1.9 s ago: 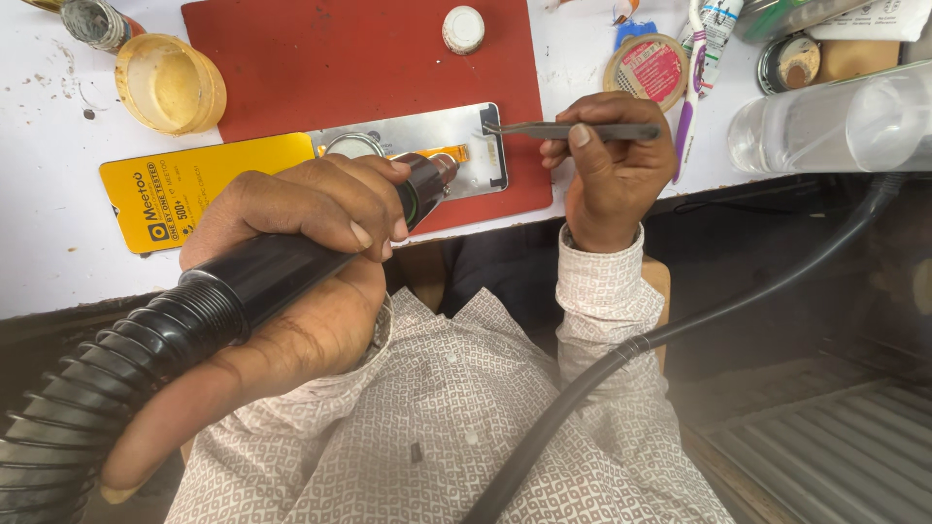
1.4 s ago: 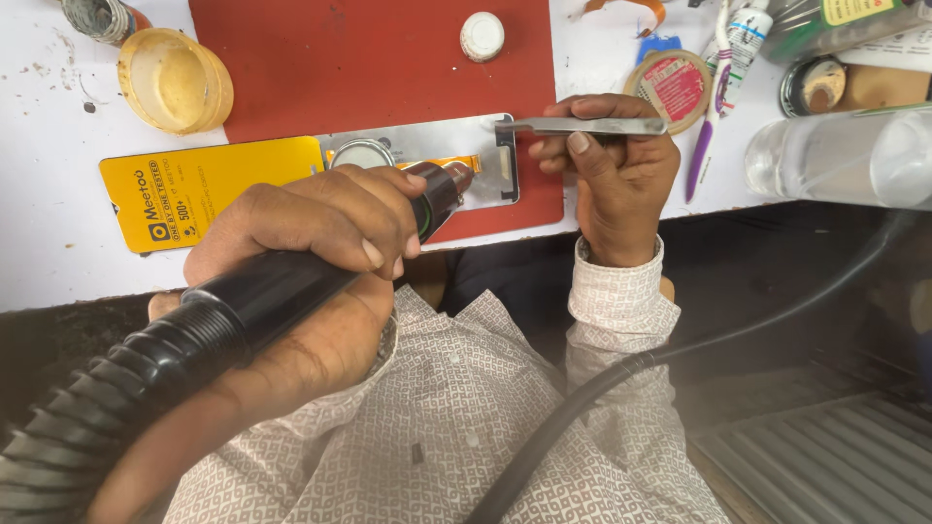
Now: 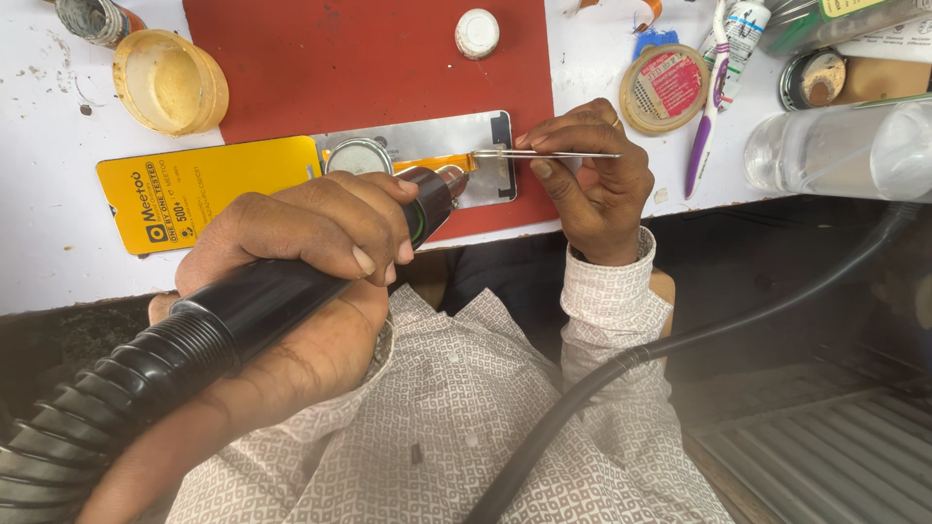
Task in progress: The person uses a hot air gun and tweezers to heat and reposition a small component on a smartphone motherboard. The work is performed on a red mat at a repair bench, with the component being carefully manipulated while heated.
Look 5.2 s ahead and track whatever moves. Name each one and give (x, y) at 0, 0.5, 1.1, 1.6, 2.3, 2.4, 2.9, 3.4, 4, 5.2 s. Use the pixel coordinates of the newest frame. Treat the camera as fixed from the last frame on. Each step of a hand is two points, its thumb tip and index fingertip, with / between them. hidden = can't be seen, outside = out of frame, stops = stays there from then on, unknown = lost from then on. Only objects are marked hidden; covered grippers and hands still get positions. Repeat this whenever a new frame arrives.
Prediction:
black hot air gun: (297, 279) (296, 281) (301, 306) (307, 302) (300, 300) (303, 291) stops
metal tweezers: (548, 154) (550, 151) (570, 175) (561, 179) stops
left hand: (115, 372)/(338, 273) (126, 361)/(336, 277) (127, 403)/(340, 298) (115, 454)/(343, 294) (130, 492)/(337, 283) (131, 481)/(337, 278) (143, 466)/(344, 269) (136, 464)/(348, 271) stops
right hand: (526, 159)/(539, 147) (533, 156)/(547, 141) (560, 179)/(586, 165) (549, 183)/(570, 169) stops

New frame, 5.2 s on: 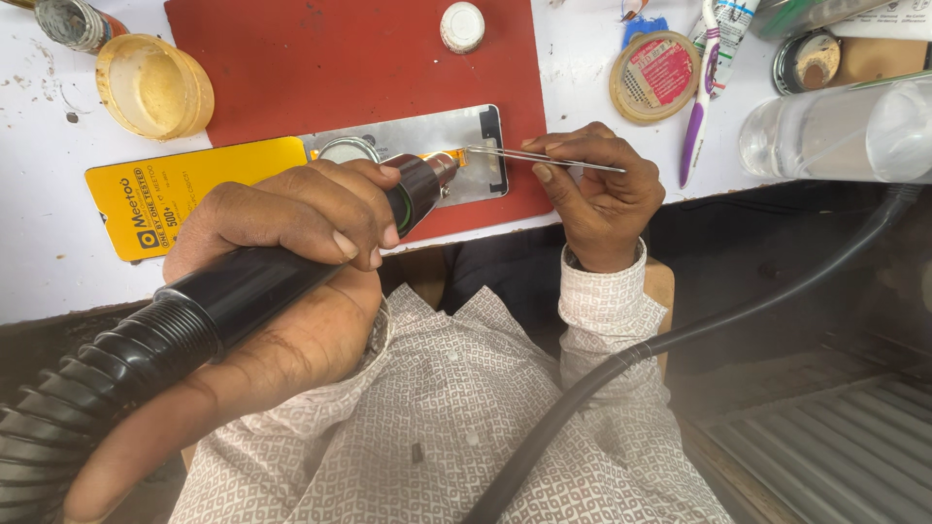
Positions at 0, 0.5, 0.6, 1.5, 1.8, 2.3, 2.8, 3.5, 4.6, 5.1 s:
black hot air gun: (287, 266) (286, 266) (286, 266) (289, 269) (283, 265) (233, 200) (218, 175) (227, 225) (220, 221) (231, 226)
left hand: (114, 455)/(322, 253) (108, 460)/(322, 252) (109, 456)/(320, 253) (107, 458)/(321, 256) (109, 443)/(316, 253) (326, 147)/(274, 167) (312, 131)/(270, 155) (78, 292)/(282, 214) (276, 179)/(265, 197) (291, 178)/(277, 202)

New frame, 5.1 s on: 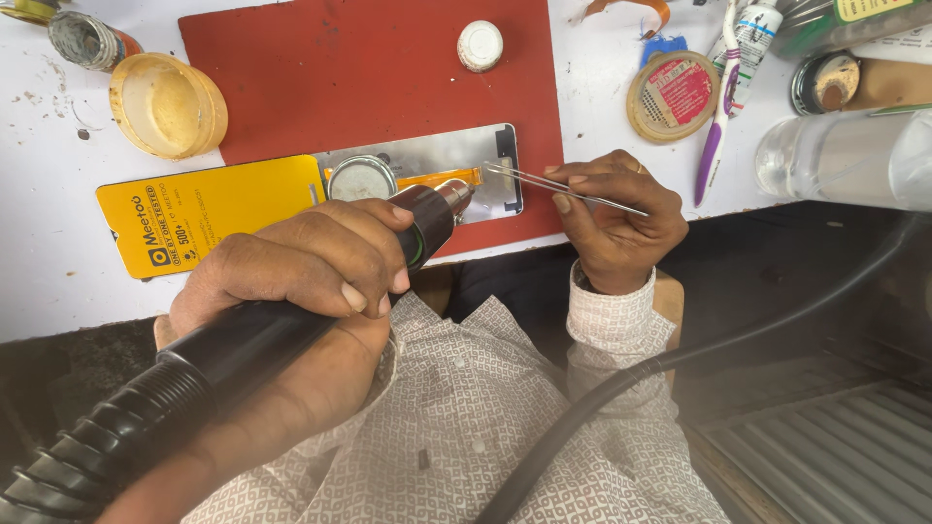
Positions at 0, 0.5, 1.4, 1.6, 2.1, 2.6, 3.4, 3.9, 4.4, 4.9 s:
black hot air gun: (293, 320) (299, 328) (300, 329) (298, 329) (298, 327) (307, 333) (323, 330) stops
metal tweezers: (565, 189) (555, 193) (558, 195) (558, 193) (573, 189) (572, 198) (576, 205) stops
left hand: (353, 274)/(332, 285) (333, 301)/(331, 294) (242, 380)/(336, 300) (390, 281)/(341, 288) (342, 309)/(331, 297) (379, 297)/(341, 298) (175, 485)/(355, 311) (185, 490)/(359, 301) (210, 462)/(357, 311) (183, 499)/(359, 314)
right hand: (555, 189)/(576, 177) (542, 193)/(559, 182) (546, 195)/(561, 182) (544, 195)/(563, 182) (559, 186)/(584, 177) (559, 195)/(579, 184) (564, 202)/(581, 194) (566, 207)/(582, 197) (560, 215)/(578, 202) (562, 213)/(578, 203)

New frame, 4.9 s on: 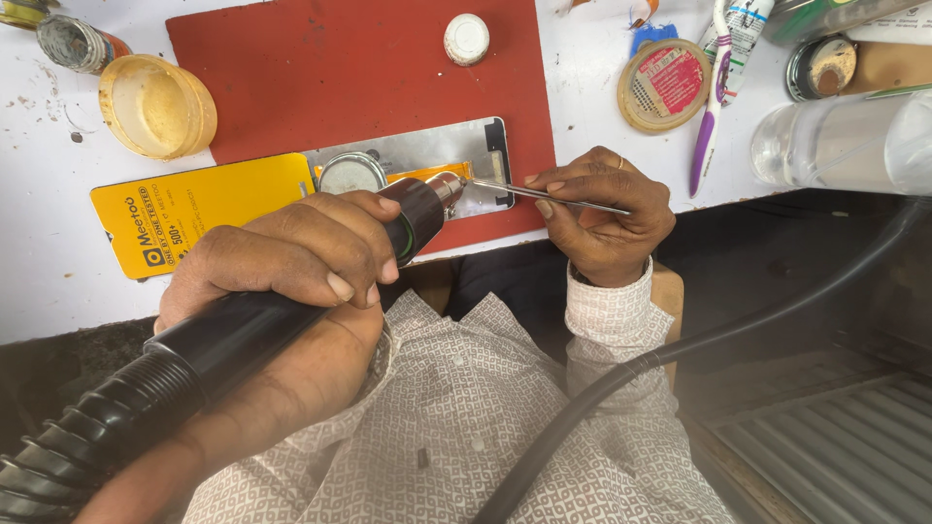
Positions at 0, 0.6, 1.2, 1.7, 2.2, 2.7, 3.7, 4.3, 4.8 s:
left hand: (129, 475)/(318, 296) (145, 465)/(319, 293) (124, 478)/(317, 294) (131, 472)/(318, 295) (154, 442)/(317, 295) (131, 479)/(318, 296) (122, 484)/(314, 296) (123, 476)/(315, 295) unknown
right hand: (540, 199)/(555, 188) (542, 199)/(556, 185) (540, 197)/(553, 187) (553, 181)/(575, 172) (539, 180)/(558, 169) (535, 181)/(554, 169) stops

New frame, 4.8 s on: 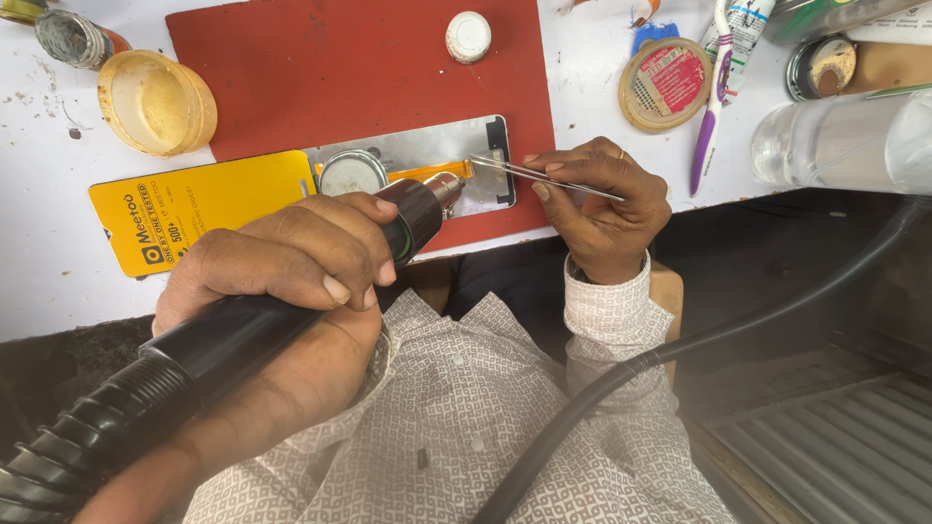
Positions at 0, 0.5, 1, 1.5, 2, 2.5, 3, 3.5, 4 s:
black hot air gun: (280, 314) (281, 314) (280, 314) (282, 313) (280, 316) (289, 323) (310, 308) (333, 314) (342, 306)
metal tweezers: (546, 179) (546, 180) (547, 180) (556, 182) (552, 183) (558, 183) (571, 188) (582, 197) (582, 198)
right hand: (535, 179)/(552, 167) (535, 180)/(554, 168) (535, 179)/(554, 167) (546, 180)/(563, 171) (542, 182)/(559, 174) (547, 181)/(566, 169) (557, 185)/(577, 176) (568, 195)/(588, 184) (568, 195)/(587, 184)

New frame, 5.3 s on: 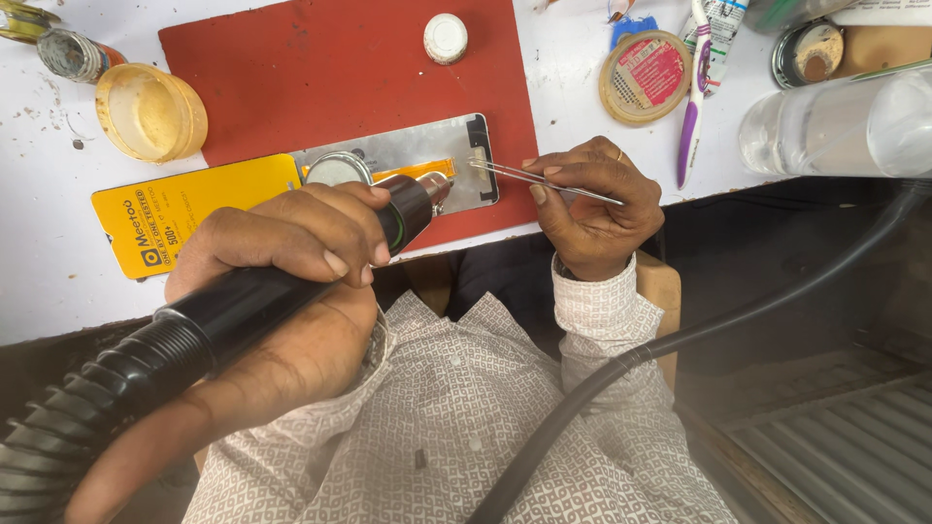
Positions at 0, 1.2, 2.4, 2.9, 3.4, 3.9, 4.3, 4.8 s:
black hot air gun: (282, 287) (267, 282) (268, 291) (270, 282) (271, 278) (269, 278) stops
left hand: (112, 470)/(313, 272) (105, 467)/(298, 262) (94, 477)/(298, 272) (97, 471)/(301, 264) (104, 464)/(299, 265) (97, 460)/(299, 261) (97, 459)/(297, 256) (98, 460)/(294, 264)

